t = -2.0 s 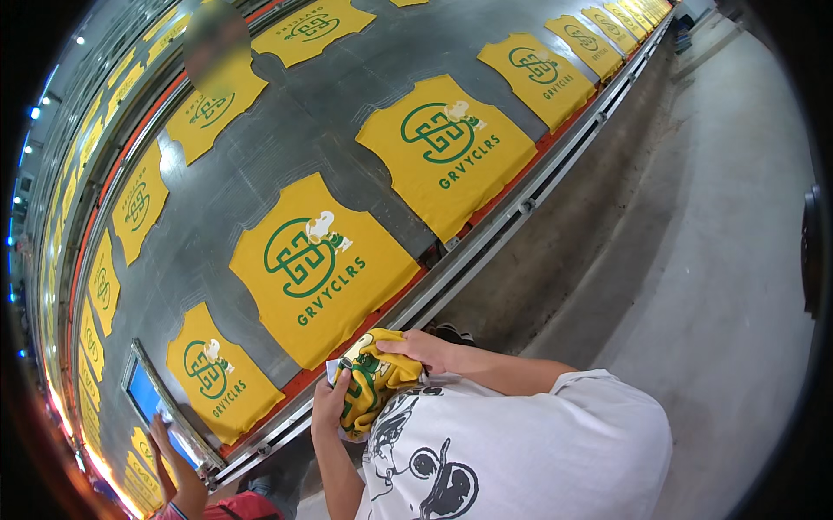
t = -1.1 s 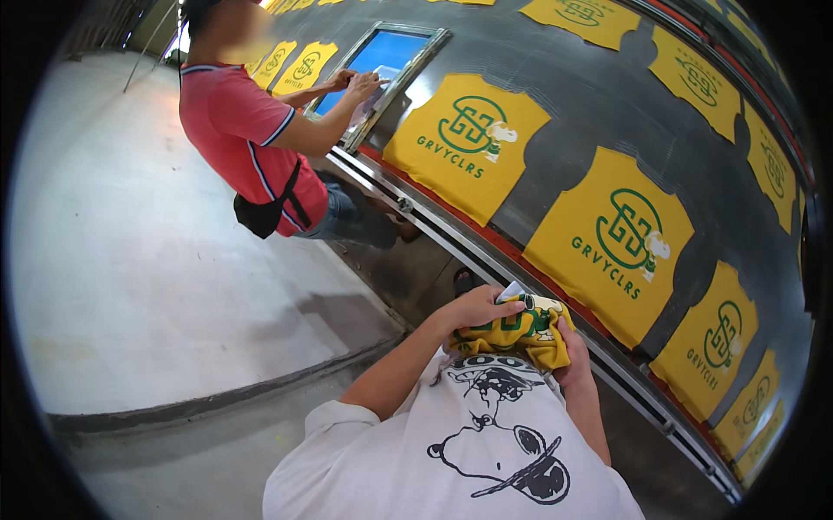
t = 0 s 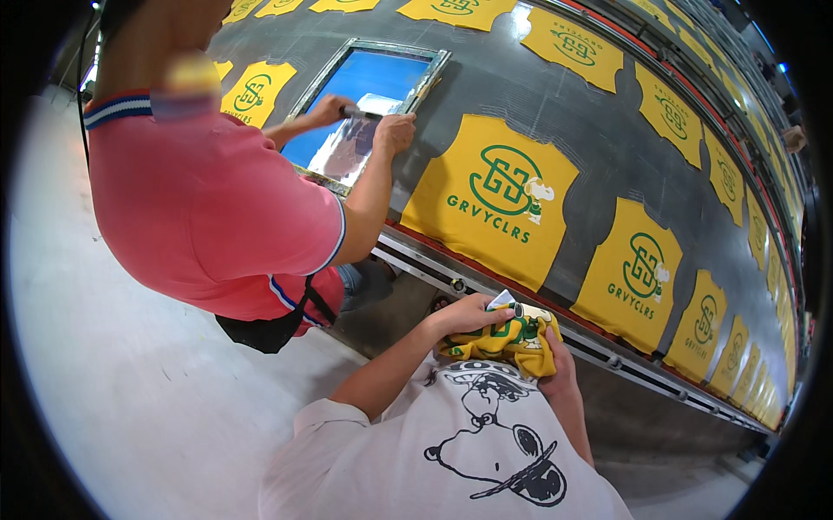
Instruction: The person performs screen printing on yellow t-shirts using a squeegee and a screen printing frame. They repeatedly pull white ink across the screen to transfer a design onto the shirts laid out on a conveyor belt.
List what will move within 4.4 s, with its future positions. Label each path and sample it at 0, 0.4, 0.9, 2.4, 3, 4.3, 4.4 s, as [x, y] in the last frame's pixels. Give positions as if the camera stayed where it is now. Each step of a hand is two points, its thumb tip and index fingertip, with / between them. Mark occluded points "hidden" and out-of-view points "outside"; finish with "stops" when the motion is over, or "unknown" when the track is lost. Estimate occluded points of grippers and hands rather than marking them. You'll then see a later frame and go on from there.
crumpled yellow printed shirt: [508, 338] [503, 335] [471, 332] [281, 241] [281, 233] [289, 229] [289, 228]
left hand: [512, 313]/[506, 319] [506, 310]/[500, 317] [461, 307]/[455, 295] [243, 252]/[250, 250] [255, 247]/[265, 249] [269, 251]/[277, 252] [270, 251]/[278, 251]
right hand: [550, 327]/[532, 324] [546, 324]/[527, 319] [507, 314]/[489, 317] [288, 223]/[284, 239] [292, 214]/[290, 223] [299, 213]/[296, 222] [299, 213]/[296, 221]

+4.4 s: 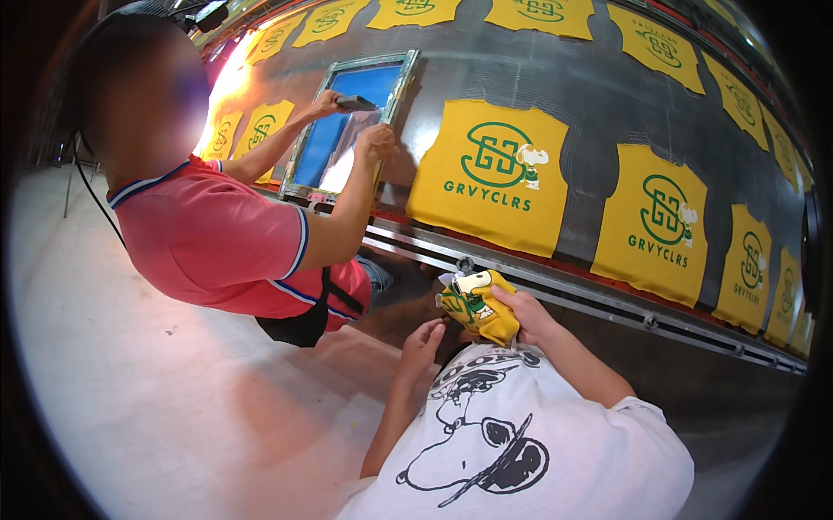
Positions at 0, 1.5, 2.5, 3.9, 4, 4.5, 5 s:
crumpled yellow printed shirt: [479, 305] [465, 306] [443, 301] [380, 369] [382, 370] [375, 368] [388, 365]
left hand: [440, 326]/[442, 320] [436, 322]/[438, 317] [406, 304]/[400, 281] [326, 350]/[359, 346] [327, 353]/[360, 349] [333, 348]/[361, 351] [355, 339]/[362, 339]
right hand: [493, 287]/[481, 293] [482, 284]/[471, 288] [453, 275]/[447, 293] unknown

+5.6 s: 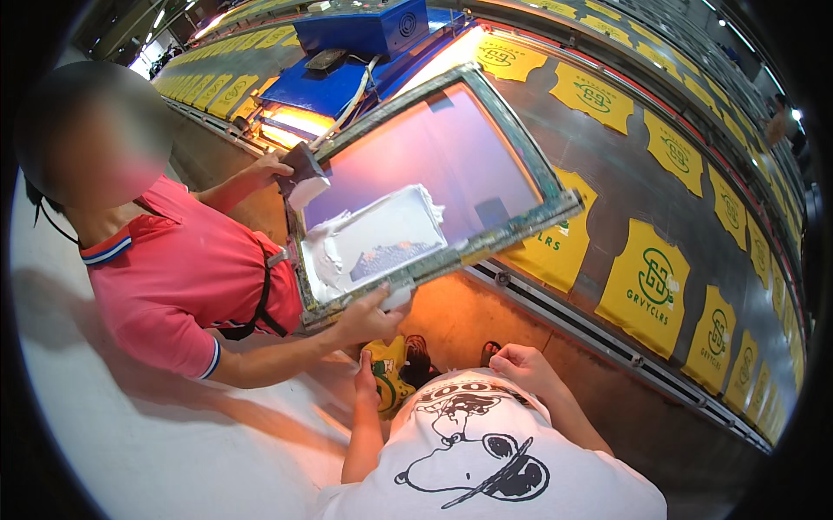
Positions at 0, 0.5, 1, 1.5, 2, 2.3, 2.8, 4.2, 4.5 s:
crumpled yellow printed shirt: [388, 373] [394, 378] [378, 376] [354, 372] [356, 366] [355, 356] [320, 341] [165, 194] [173, 199]
left hand: [363, 350]/[379, 354] [368, 352]/[385, 354] [360, 345]/[375, 353] [331, 347]/[349, 354] [306, 341]/[329, 342] [307, 323]/[330, 327] [313, 307]/[328, 316] [154, 217]/[170, 224] [146, 226]/[164, 232]
right hand: [492, 360]/[494, 365] [502, 364]/[503, 370] [486, 362]/[488, 369] [460, 371]/[461, 375] [420, 340]/[424, 342] [428, 346]/[426, 355] [395, 372]/[394, 377] [248, 204]/[250, 214] [241, 181]/[245, 191]

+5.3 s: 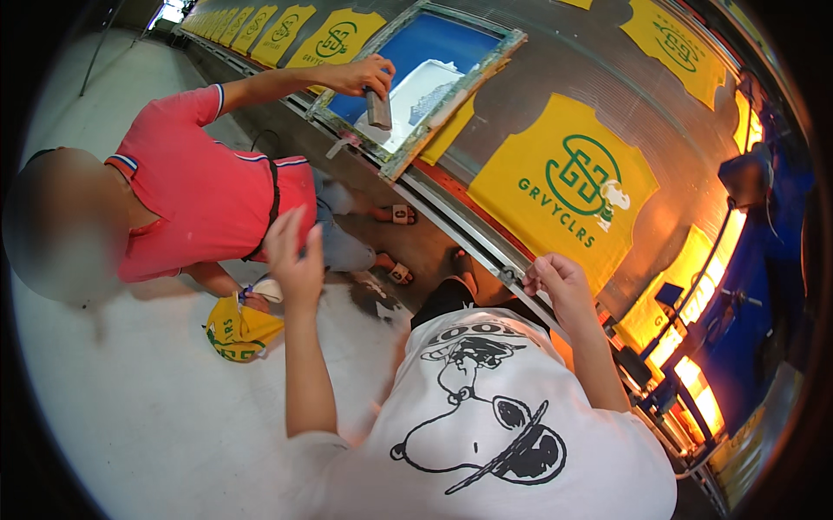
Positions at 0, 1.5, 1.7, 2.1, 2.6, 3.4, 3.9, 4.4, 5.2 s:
blue screen printing frame: [419, 84] [419, 84] [419, 84] [419, 84] [419, 84] [419, 84] [418, 84] [421, 70] [439, 77]
dark gray squeegee: [379, 107] [362, 82] [379, 84] [428, 50] [426, 73] [410, 81] [367, 66] [350, 58] [382, 70]
left hand: [311, 229]/[298, 209] [366, 93]/[353, 89] [392, 104]/[375, 101] [435, 67]/[434, 63] [426, 94]/[440, 86] [411, 105]/[426, 96] [370, 69]/[371, 73] [353, 46]/[369, 59] [384, 59]/[394, 78]
right hand: [540, 259]/[531, 275] [532, 180]/[516, 190] [527, 171]/[512, 180] [473, 140]/[460, 148] [428, 150]/[417, 159] [422, 177]/[412, 182] [461, 103]/[472, 122] [492, 104]/[493, 121] [530, 112]/[538, 114]

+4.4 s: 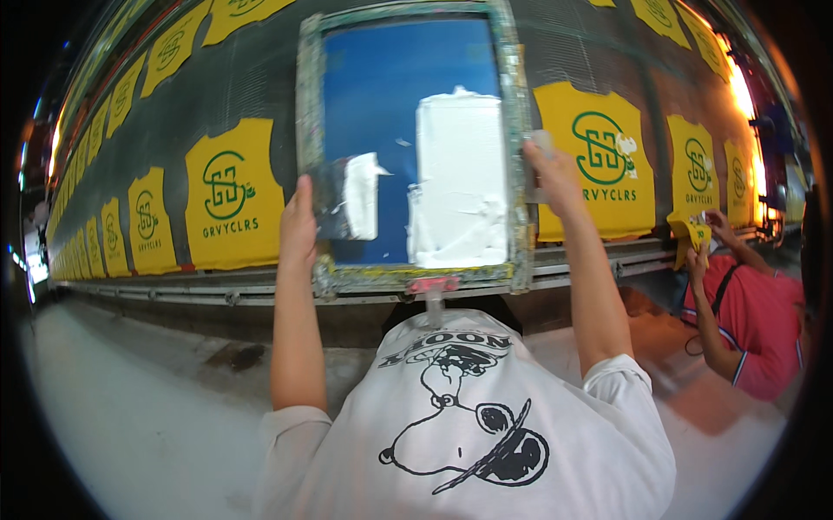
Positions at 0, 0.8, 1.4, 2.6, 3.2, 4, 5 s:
blue screen printing frame: [414, 149] [433, 145] [403, 148] [405, 146] [405, 146] [405, 146] [399, 144]
dark gray squeegee: [345, 196] [386, 181] [415, 156] [452, 195] [450, 153] [455, 181] [449, 218]
left hand: [301, 175]/[322, 176] [347, 164]/[360, 178] [409, 168]/[404, 151] [433, 204]/[443, 187] [431, 163]/[440, 147] [436, 189]/[444, 174] [426, 237]/[443, 211]
right hand: [529, 145]/[527, 159] [551, 129]/[551, 124] [501, 140]/[508, 134] [472, 203]/[466, 185] [466, 161]/[465, 149] [473, 191]/[467, 175] [509, 135]/[517, 124]

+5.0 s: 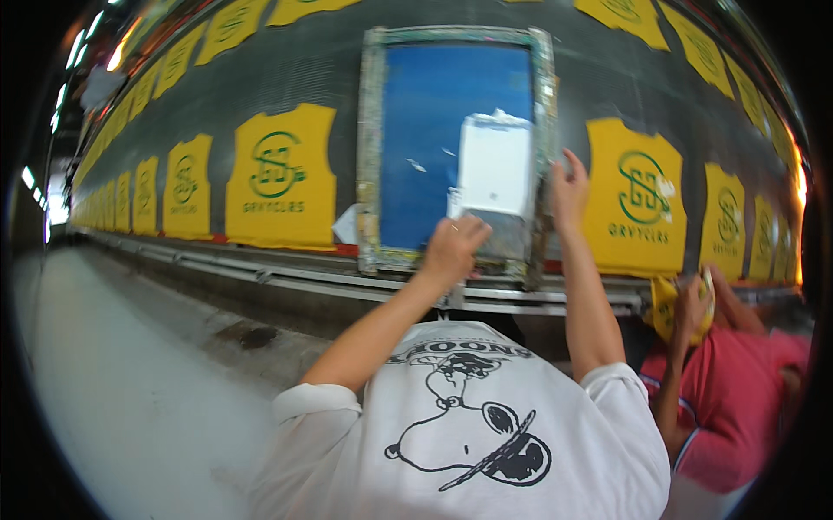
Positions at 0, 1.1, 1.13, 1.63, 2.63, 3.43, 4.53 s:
blue screen printing frame: [456, 153] [290, 156] [289, 157] [270, 155] [270, 155] [270, 155] [248, 158]
dark gray squeegee: [493, 233] [304, 163] [305, 154] [306, 128] [309, 189] [303, 214] [270, 225]
left hand: [468, 248]/[489, 225] [290, 175]/[295, 161] [293, 163]/[297, 150] [305, 135]/[310, 126] [301, 197]/[306, 182] [297, 215]/[302, 202] [257, 239]/[263, 217]
right hand: [561, 162]/[569, 153] [354, 157]/[370, 148] [354, 157]/[371, 147] [301, 134]/[305, 115] [322, 194]/[314, 183] [313, 218]/[311, 208] [303, 138]/[316, 128]

